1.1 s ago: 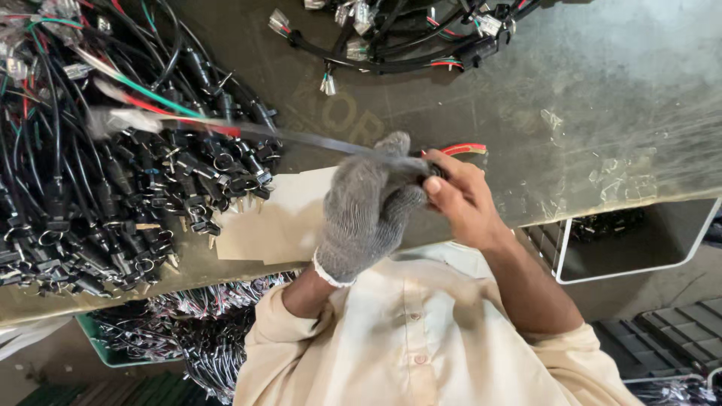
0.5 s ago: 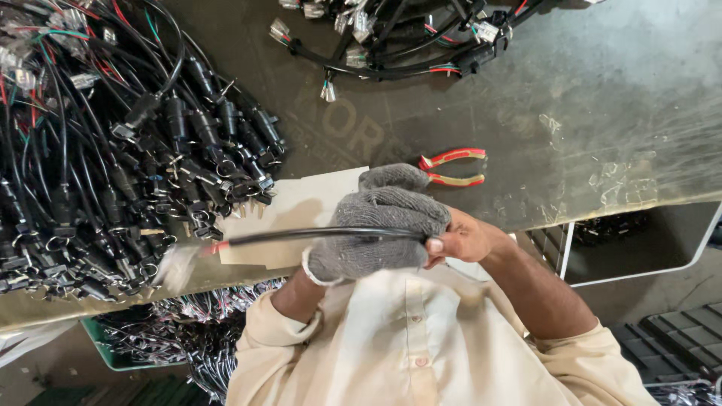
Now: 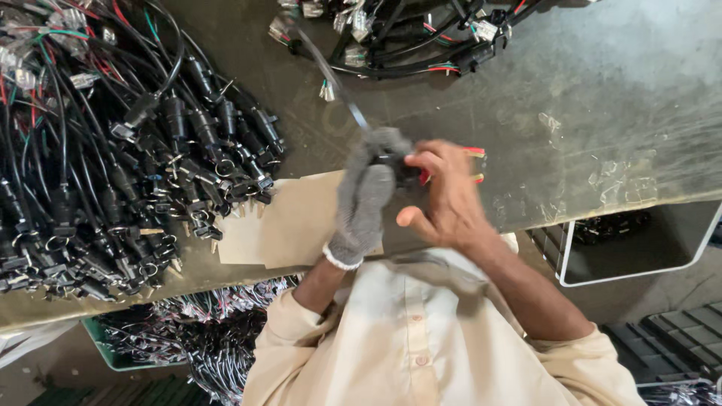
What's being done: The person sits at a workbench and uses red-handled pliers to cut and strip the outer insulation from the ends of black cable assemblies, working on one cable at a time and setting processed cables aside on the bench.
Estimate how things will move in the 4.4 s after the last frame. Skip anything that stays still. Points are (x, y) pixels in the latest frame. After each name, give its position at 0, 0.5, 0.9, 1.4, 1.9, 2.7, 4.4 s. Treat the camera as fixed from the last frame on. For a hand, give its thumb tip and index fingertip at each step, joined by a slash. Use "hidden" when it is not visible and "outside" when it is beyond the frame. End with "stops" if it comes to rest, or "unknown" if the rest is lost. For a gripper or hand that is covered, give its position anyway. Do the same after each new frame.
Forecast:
red-handled pliers: (434, 169) (490, 154) (440, 198) (428, 195) (429, 194) (414, 171) (424, 176)
black cable assembly with key switch: (355, 113) (426, 114) (457, 126) (413, 123) (441, 118) (426, 98) hidden
bunch of black cable assemblies: (412, 29) (412, 29) (412, 29) (412, 29) (412, 29) (412, 29) outside
left hand: (384, 171)/(389, 137) (403, 212)/(415, 184) (395, 209)/(396, 160) (413, 223)/(389, 170) (396, 202)/(381, 157) (389, 185)/(374, 158) unknown
right hand: (405, 198)/(421, 150) (437, 180)/(439, 160) (420, 193)/(431, 174) (419, 206)/(428, 181) (412, 202)/(435, 185) (394, 183)/(423, 163) (381, 73)/(401, 29)

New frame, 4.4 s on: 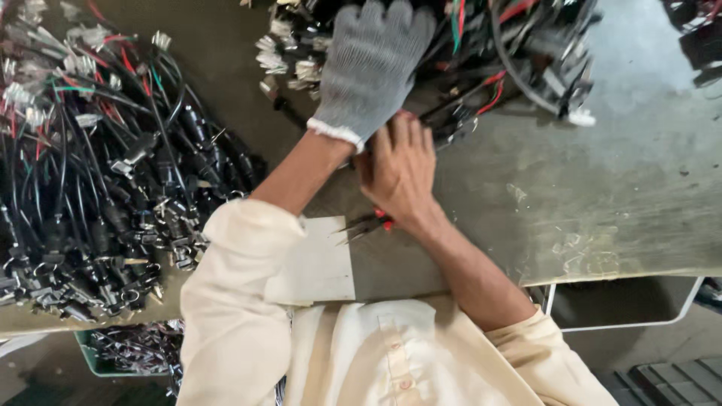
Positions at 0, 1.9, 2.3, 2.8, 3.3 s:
bunch of black cable assemblies: (446, 51) (421, 203) (413, 227) stops
black cable assembly with key switch: hidden hidden (456, 281) (473, 289) (345, 326)
right hand: (352, 148)/(371, 114) (636, 85)/(624, 76) (451, 322)/(421, 308) (474, 320)/(440, 305) (382, 327)/(372, 308)

